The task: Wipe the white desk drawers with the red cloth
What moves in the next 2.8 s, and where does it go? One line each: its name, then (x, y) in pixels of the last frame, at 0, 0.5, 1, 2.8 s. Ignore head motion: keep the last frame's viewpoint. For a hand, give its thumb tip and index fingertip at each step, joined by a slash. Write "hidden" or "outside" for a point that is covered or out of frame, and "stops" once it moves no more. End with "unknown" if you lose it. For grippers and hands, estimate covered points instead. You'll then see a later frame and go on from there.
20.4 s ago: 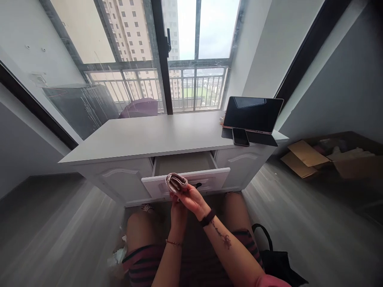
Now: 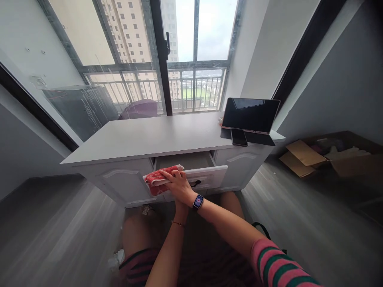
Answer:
red and white cloth: (162, 179) (157, 182) (189, 179) (190, 177)
right hand: (167, 186)/(161, 183) (164, 187)/(155, 185) (194, 186)/(189, 182) (190, 179)/(188, 173)

